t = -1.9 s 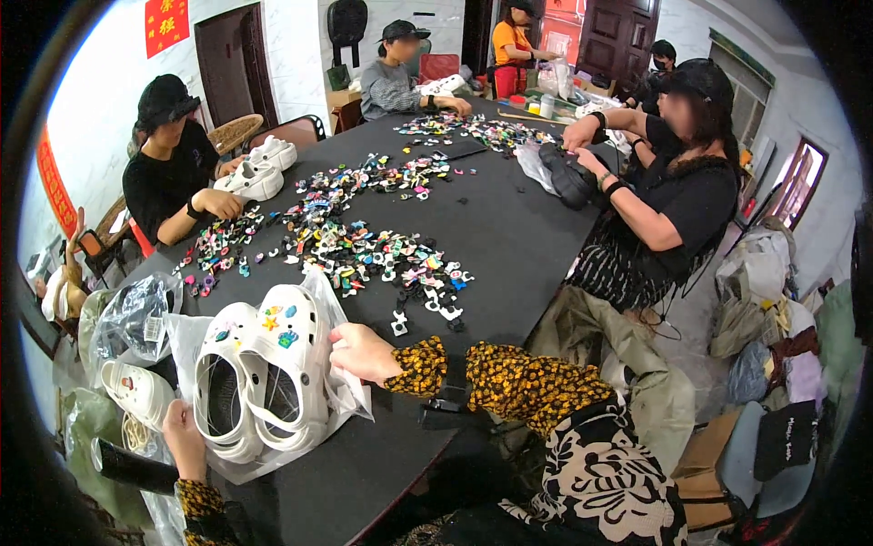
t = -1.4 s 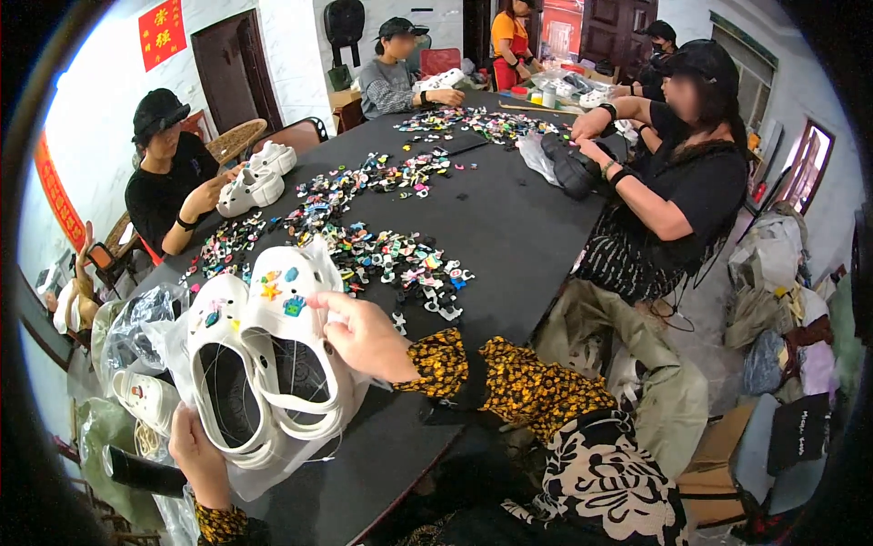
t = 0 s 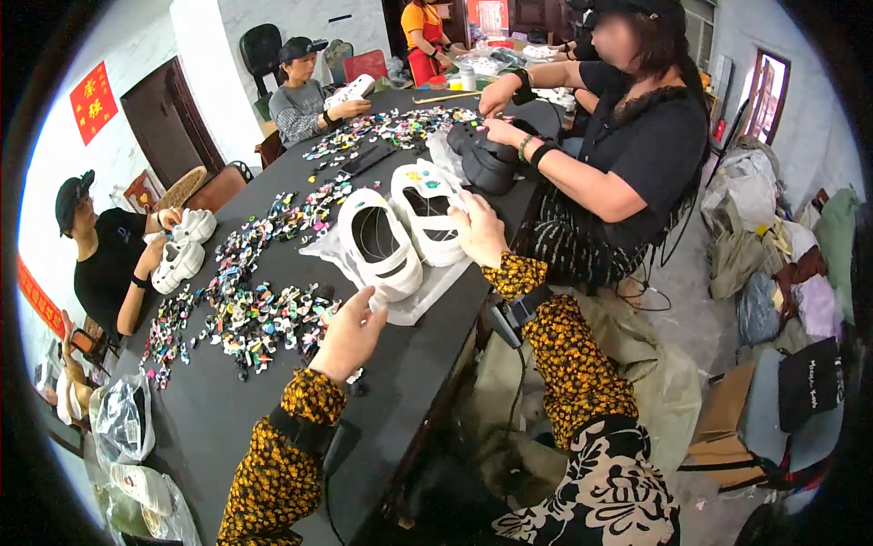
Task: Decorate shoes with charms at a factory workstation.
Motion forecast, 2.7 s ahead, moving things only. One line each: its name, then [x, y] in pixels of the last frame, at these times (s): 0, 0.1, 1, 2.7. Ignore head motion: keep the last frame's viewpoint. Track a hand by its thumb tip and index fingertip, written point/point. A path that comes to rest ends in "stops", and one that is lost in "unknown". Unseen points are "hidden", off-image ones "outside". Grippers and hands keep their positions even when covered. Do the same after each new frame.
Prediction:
left hand: [384, 310]/[374, 291] [386, 321]/[378, 297] outside [187, 495]/[209, 487]
right hand: [455, 209]/[462, 190] [460, 211]/[465, 190] [492, 470]/[502, 469] [601, 490]/[594, 496]

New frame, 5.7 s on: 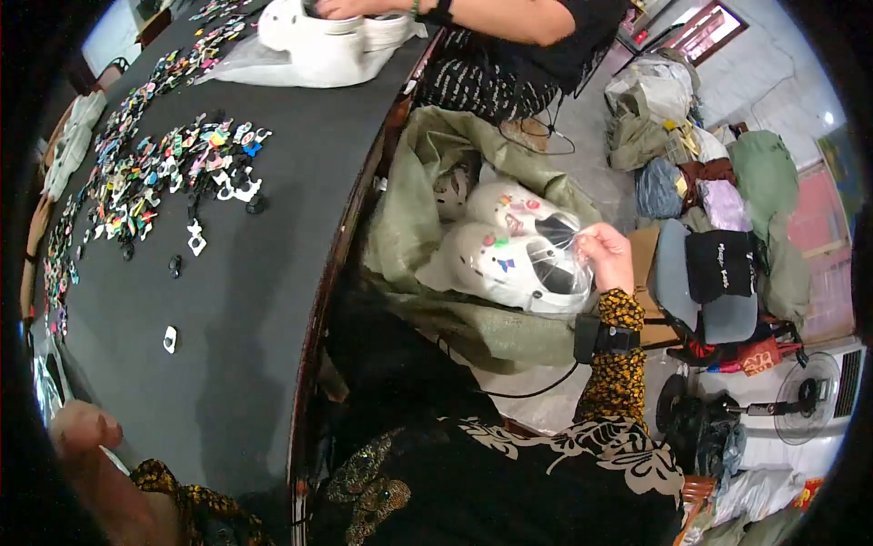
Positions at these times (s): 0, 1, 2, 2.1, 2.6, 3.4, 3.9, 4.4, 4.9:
white clog with green and blue charms: [507, 270] [257, 390] [134, 306] [142, 331] [169, 365] [169, 365] [162, 360] [176, 408] [187, 402]
white clog with rainbow and red charms: [521, 218] [156, 285] [93, 225] [89, 262] [122, 283] [122, 283] [117, 284] [104, 325] [119, 317]
clear plastic shoe bag: [505, 253] [138, 456] [82, 345] [87, 375] [136, 362] [149, 341] [139, 347] [132, 384] [141, 351]
pink letter B charm: hidden hidden hidden hidden hidden hidden [106, 322] [104, 365] [104, 368]
rainbow charm: hidden hidden hidden hidden hidden hidden [88, 307] [97, 381] [99, 389]
round red charm: hidden hidden hidden hidden hidden hidden [97, 281] [91, 331] [93, 330]
right hand: [578, 238]/[577, 239] [166, 212]/[185, 213] [57, 247]/[60, 249] [49, 293]/[49, 297] [166, 232]/[162, 240] [160, 344]/[123, 288] [155, 314]/[150, 296] [175, 337]/[137, 336] [182, 326]/[148, 327]

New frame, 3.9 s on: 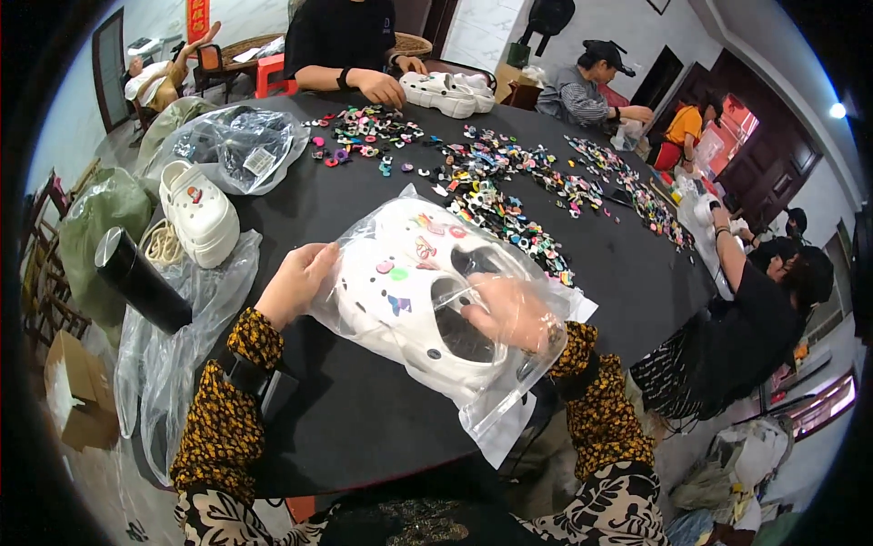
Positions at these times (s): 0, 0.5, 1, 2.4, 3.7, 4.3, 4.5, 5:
white clog with green and blue charms: [416, 317] [425, 360] [457, 373] [590, 333] [389, 290] [440, 282] stops
white clog with rainbow and red charms: [450, 248] [444, 260] [471, 282] [636, 279] [484, 318] [480, 320] [462, 326] [454, 346]
clear plastic shoe bag: [443, 303] [438, 316] [421, 302] [351, 242] stops
pink letter B charm: [424, 250] [418, 271] [436, 282] [636, 267] [503, 282] [490, 287] [475, 295] [484, 323]
red baseball bat charm: hidden [416, 313] [431, 322] [621, 283] [480, 272] [465, 279] [449, 289] [457, 305]
rainbow charm: [427, 224] [393, 260] [410, 276] [625, 251] [509, 268] [498, 271] [483, 279] [500, 307]
round red charm: [457, 232] [446, 253] [464, 263] [653, 273] [513, 304] [502, 310] [486, 318] [484, 353]
left hand: [334, 247]/[334, 258] [331, 243]/[345, 268] [291, 230]/[303, 233] [257, 207]/[246, 181] [337, 307]/[355, 251] [433, 335]/[425, 305] [439, 325]/[429, 303] [426, 330]/[448, 303]
right hand: [471, 308]/[472, 293] [500, 347]/[489, 317] [519, 354]/[509, 329] [636, 348]/[643, 328] [455, 421]/[448, 383] [439, 443]/[427, 405] [423, 459]/[413, 422] [523, 361]/[520, 341]

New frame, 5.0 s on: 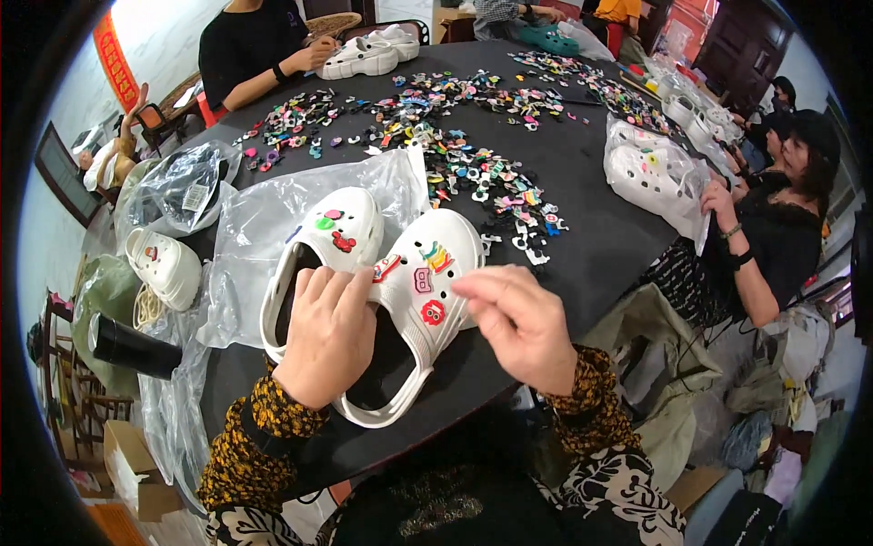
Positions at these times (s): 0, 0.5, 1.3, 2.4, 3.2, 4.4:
white clog with rainbow and red charms: [409, 311] [425, 322] [425, 320] [437, 315] [437, 321] [437, 308]
pink letter B charm: [423, 280] [446, 302] [444, 302] hidden hidden hidden
red baseball bat charm: [386, 269] [406, 292] [405, 286] [426, 277] [425, 275] [425, 261]
rainbow charm: [436, 257] [458, 277] [455, 266] hidden hidden hidden
round red charm: [432, 313] [451, 335] [448, 334] [455, 329] [444, 332] [450, 315]
left hand: [363, 305]/[372, 270] [374, 333]/[389, 295] [371, 326]/[386, 290] [397, 347]/[403, 325] [402, 324]/[400, 325] [445, 288]/[454, 275]
right hand: [474, 313]/[460, 291] [479, 299]/[468, 271] [452, 318]/[445, 282] [450, 309]/[453, 300] [451, 308]/[457, 298] [468, 300]/[473, 300]

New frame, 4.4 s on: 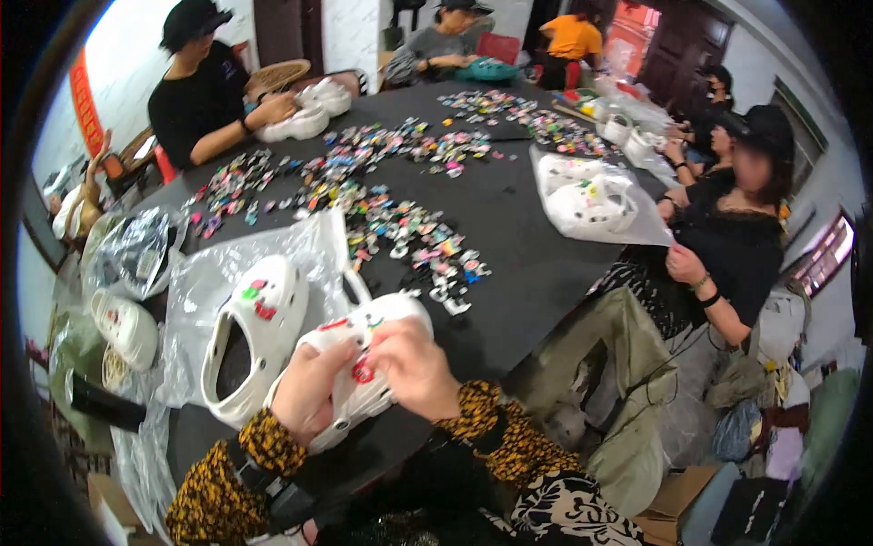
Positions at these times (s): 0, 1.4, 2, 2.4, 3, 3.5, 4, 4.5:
white clog with rainbow and red charms: [351, 366] [352, 383] [328, 381] [320, 383] [321, 379] [342, 384] stops
red baseball bat charm: [334, 324] [357, 350] hidden hidden hidden hidden hidden hidden
round red charm: [363, 371] [378, 400] [371, 408] [370, 408] [374, 407] [372, 401] stops
left hand: [354, 347]/[364, 333] [338, 368]/[353, 403] [348, 388]/[356, 411] [346, 384]/[355, 412] [332, 375]/[347, 396] [334, 364]/[361, 383] [333, 363]/[356, 369] [329, 356]/[350, 375]
right hand: [377, 356]/[378, 357] [413, 288]/[403, 275] [327, 361]/[333, 354] [327, 337]/[354, 349] [327, 344]/[357, 354] [421, 249]/[440, 265] [379, 362]/[376, 339] [360, 345]/[386, 351]

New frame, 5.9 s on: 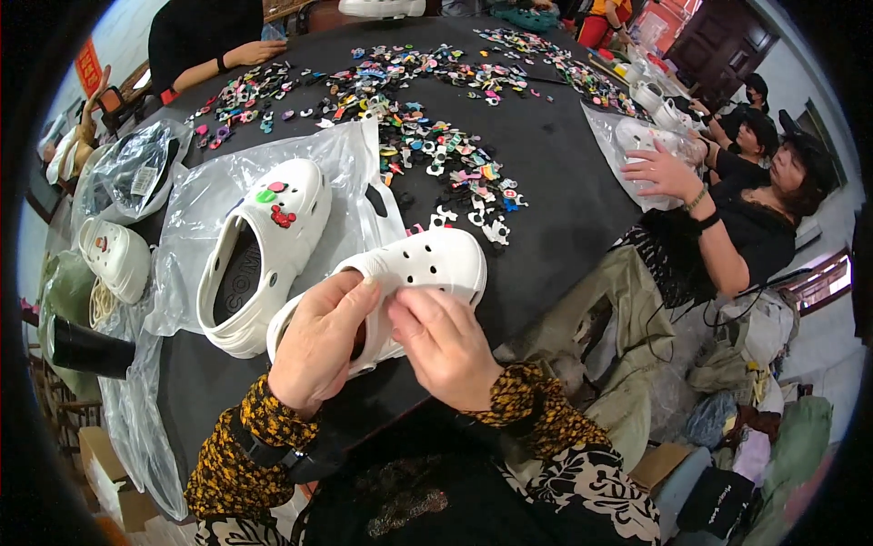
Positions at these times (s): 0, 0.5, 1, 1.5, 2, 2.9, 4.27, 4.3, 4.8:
white clog with green and blue charms: [262, 254] [262, 254] [262, 254] [262, 254] [262, 254] [266, 243] [260, 217] [262, 217] [257, 222]
white clog with rainbow and red charms: [382, 298] [386, 296] [378, 304] [366, 313] [367, 309] [348, 323] stops
left hand: [365, 280]/[389, 285] [362, 283]/[377, 300] [378, 291]/[383, 294] [381, 295]/[386, 288] [389, 305]/[375, 308] [267, 222]/[267, 234] [276, 279]/[282, 254] [280, 280]/[284, 255] [277, 259]/[301, 266]
right hand: [401, 329]/[395, 302] [371, 314]/[408, 322] [430, 271]/[458, 289] [461, 178]/[480, 198] [436, 193]/[463, 206] [310, 163]/[309, 152] [346, 209]/[307, 161] [344, 213]/[308, 163] [301, 220]/[315, 208]

